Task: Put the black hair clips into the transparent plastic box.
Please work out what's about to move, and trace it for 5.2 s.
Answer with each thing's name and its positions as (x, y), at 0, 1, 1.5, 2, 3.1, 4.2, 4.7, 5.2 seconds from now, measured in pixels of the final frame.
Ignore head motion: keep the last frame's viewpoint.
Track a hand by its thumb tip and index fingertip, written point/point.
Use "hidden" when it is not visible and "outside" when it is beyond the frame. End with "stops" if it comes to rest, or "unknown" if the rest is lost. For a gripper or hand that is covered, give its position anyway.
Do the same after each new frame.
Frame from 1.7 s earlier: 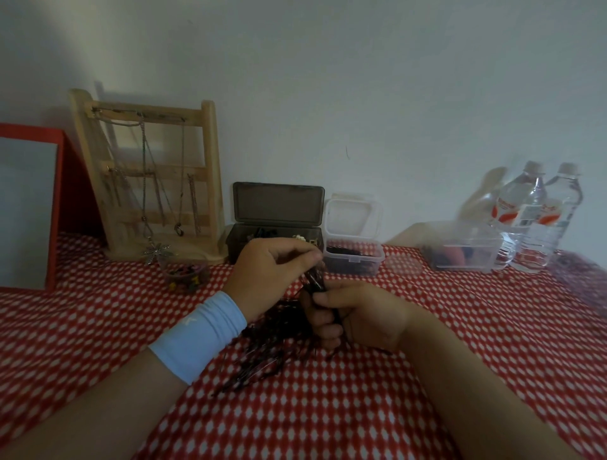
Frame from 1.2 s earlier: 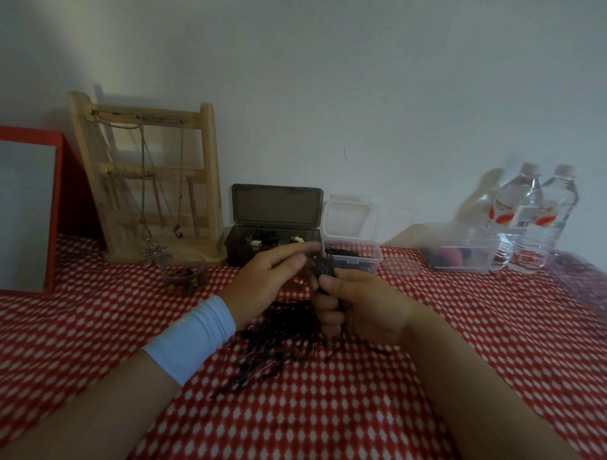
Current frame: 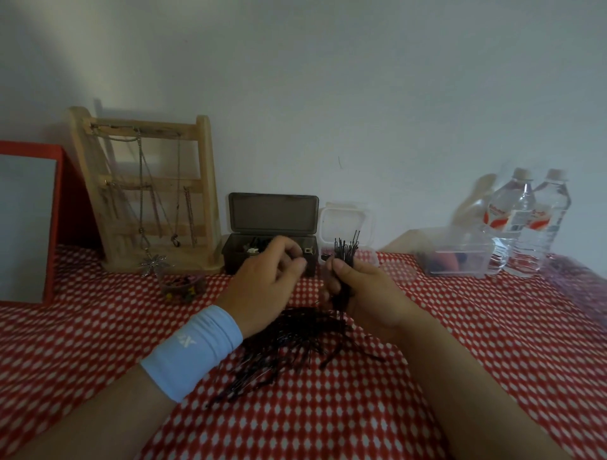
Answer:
bunch of black hair clips: (343, 270) (349, 267) (338, 281) (359, 221) (346, 204) (351, 255) (339, 258) (339, 258)
pile of black hair clips: (287, 343) (287, 343) (287, 343) (287, 343) (287, 343) (287, 343) (287, 343) (315, 327)
left hand: (305, 257)/(305, 252) (347, 243)/(362, 241) (336, 259)/(351, 256) (354, 272)/(348, 288) (313, 229)/(321, 230) (343, 261)/(349, 244) (332, 310)/(348, 296) (331, 349)/(326, 295)
right hand: (331, 263)/(323, 276) (337, 294)/(323, 267) (325, 276)/(319, 280) (356, 209)/(352, 209) (341, 214)/(333, 216) (360, 250)/(344, 255) (335, 293)/(332, 295) (361, 339)/(348, 330)

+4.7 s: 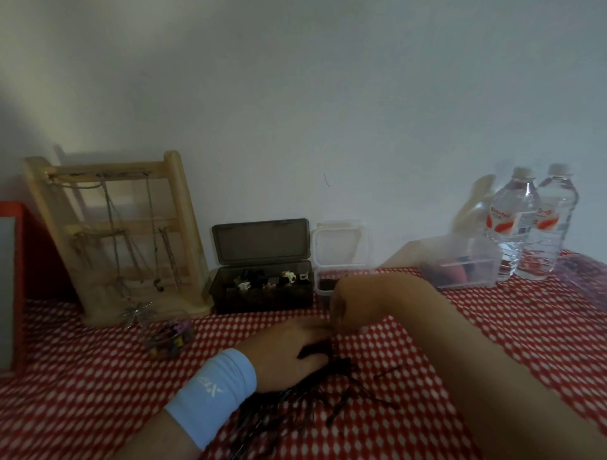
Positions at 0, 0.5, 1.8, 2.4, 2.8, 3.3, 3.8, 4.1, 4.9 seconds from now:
pile of black hair clips: (297, 384) (318, 370) (286, 382) (260, 401) (266, 392) (262, 394) (286, 390) (271, 400) (271, 400)
left hand: (334, 351)/(351, 330) (337, 403)/(326, 332) (272, 439)/(282, 332) outside/(244, 364) (252, 400)/(270, 330) (247, 383)/(263, 371) (273, 388)/(284, 338) (254, 374)/(272, 365) (254, 327)/(262, 337)
right hand: (336, 328)/(333, 329) (370, 383)/(355, 371) (324, 393)/(298, 356) (260, 440)/(255, 346) (267, 420)/(265, 337) (265, 388)/(263, 346) (328, 384)/(307, 356) (284, 347)/(267, 344) (264, 349)/(260, 335)

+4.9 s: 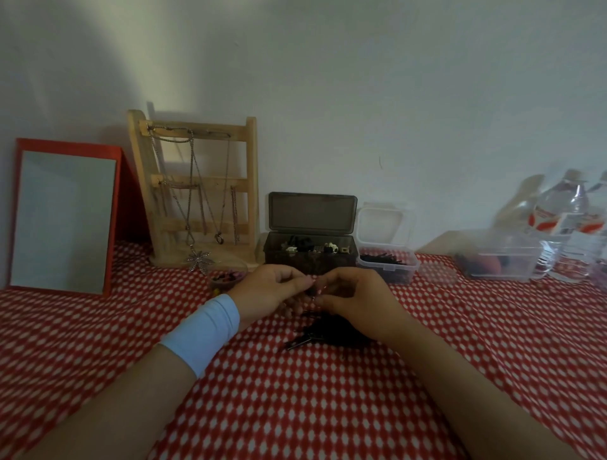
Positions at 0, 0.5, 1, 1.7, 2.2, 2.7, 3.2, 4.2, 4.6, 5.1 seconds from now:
bunch of black hair clips: hidden hidden hidden hidden (353, 309) (366, 287) (375, 277) (370, 295) (391, 257) (395, 253)
pile of black hair clips: (332, 332) (332, 332) (332, 332) (341, 324) (332, 327) (349, 328) stops
small dark claw clip: (314, 286) (314, 283) (325, 244) hidden hidden hidden hidden hidden hidden hidden
left hand: (311, 279)/(315, 288) (316, 269)/(319, 288) (322, 241)/(326, 243) (341, 315)/(344, 309) (340, 311)/(343, 303) (338, 281)/(343, 281) (336, 264)/(346, 247) (362, 268)/(380, 255) (367, 266)/(372, 261) (371, 287)/(376, 302)
right hand: (317, 299)/(315, 286) (316, 288)/(316, 280) (339, 236)/(336, 226) (346, 328)/(337, 316) (349, 313)/(334, 301) (361, 280)/(349, 276) (358, 281)/(351, 279) (349, 286)/(339, 293) (377, 246)/(374, 246) (381, 240)/(377, 239)

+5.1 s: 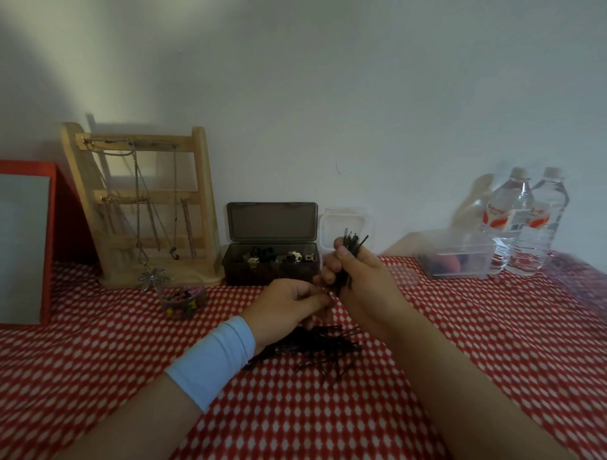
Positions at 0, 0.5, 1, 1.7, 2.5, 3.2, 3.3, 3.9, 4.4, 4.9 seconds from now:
bunch of black hair clips: (346, 261) (351, 253) (333, 279) (364, 250) (350, 262) (342, 261) stops
pile of black hair clips: (311, 345) (311, 345) (311, 345) (311, 345) (311, 345) (311, 345) (311, 345) (314, 333) (317, 333) (319, 337)
left hand: (327, 296)/(332, 311) (309, 257)/(345, 275) (323, 223)/(335, 216) (325, 206)/(339, 215) (341, 257)/(345, 241) (322, 242)/(327, 244) (311, 258)/(313, 263) (306, 333)/(316, 316) (333, 363)/(339, 308) (313, 336)/(311, 327)
right hand: (336, 248)/(330, 246) (342, 244)/(333, 249) (318, 269)/(310, 275) (349, 244)/(345, 245) (357, 259)/(347, 251) (335, 250)/(328, 252) (328, 272)/(320, 274) (357, 340)/(321, 320) (334, 330)/(326, 315) (341, 341)/(315, 313)

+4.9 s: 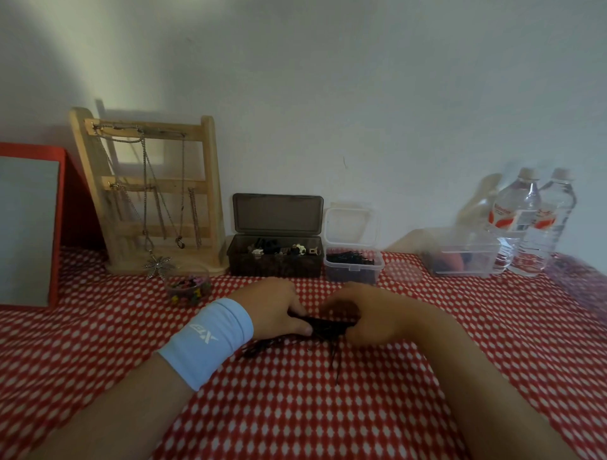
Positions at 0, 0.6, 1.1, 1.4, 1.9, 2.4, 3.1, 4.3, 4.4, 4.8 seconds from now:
bunch of black hair clips: hidden hidden hidden hidden hidden (313, 316) (318, 281) (323, 288) (324, 290) (332, 305)
pile of black hair clips: (322, 328) (316, 325) (313, 325) (315, 325) (315, 324) (311, 322) (328, 323) stops
left hand: (316, 327)/(314, 318) (310, 323)/(315, 299) (279, 330)/(300, 307) (285, 335)/(293, 293) (295, 325)/(304, 292) (304, 323)/(302, 304) (312, 273)/(313, 278) (315, 258)/(332, 231) (328, 269)/(348, 237) (323, 279)/(341, 268)
right hand: (343, 334)/(318, 306) (316, 334)/(308, 307) (349, 321)/(334, 311) (322, 341)/(324, 298) (315, 336)/(307, 302) (313, 314)/(301, 301) (315, 281)/(304, 290) (313, 290)/(309, 298) (310, 296)/(308, 304) (313, 294)/(311, 304)

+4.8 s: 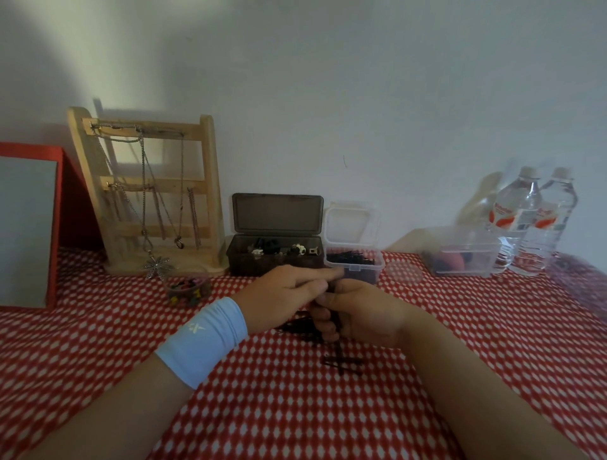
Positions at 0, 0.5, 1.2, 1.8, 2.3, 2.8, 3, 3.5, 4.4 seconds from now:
bunch of black hair clips: (333, 305) (360, 260) (356, 253) (352, 258) (364, 249) (342, 256) (348, 256) (357, 257) hidden
left hand: (324, 280)/(341, 268) (336, 282)/(353, 287) (336, 278)/(350, 281) (327, 280)/(334, 285) (334, 253)/(338, 274) (327, 220)/(338, 215) (332, 237)/(336, 226) (348, 249)/(348, 245) (330, 258)/(334, 264)
right hand: (314, 295)/(311, 305) (353, 253)/(357, 244) (347, 247)/(342, 245) (339, 250)/(337, 244) (354, 243)/(342, 240) (347, 251)/(337, 244) (359, 244)/(344, 229) (373, 249)/(349, 243) (345, 272)/(336, 271)

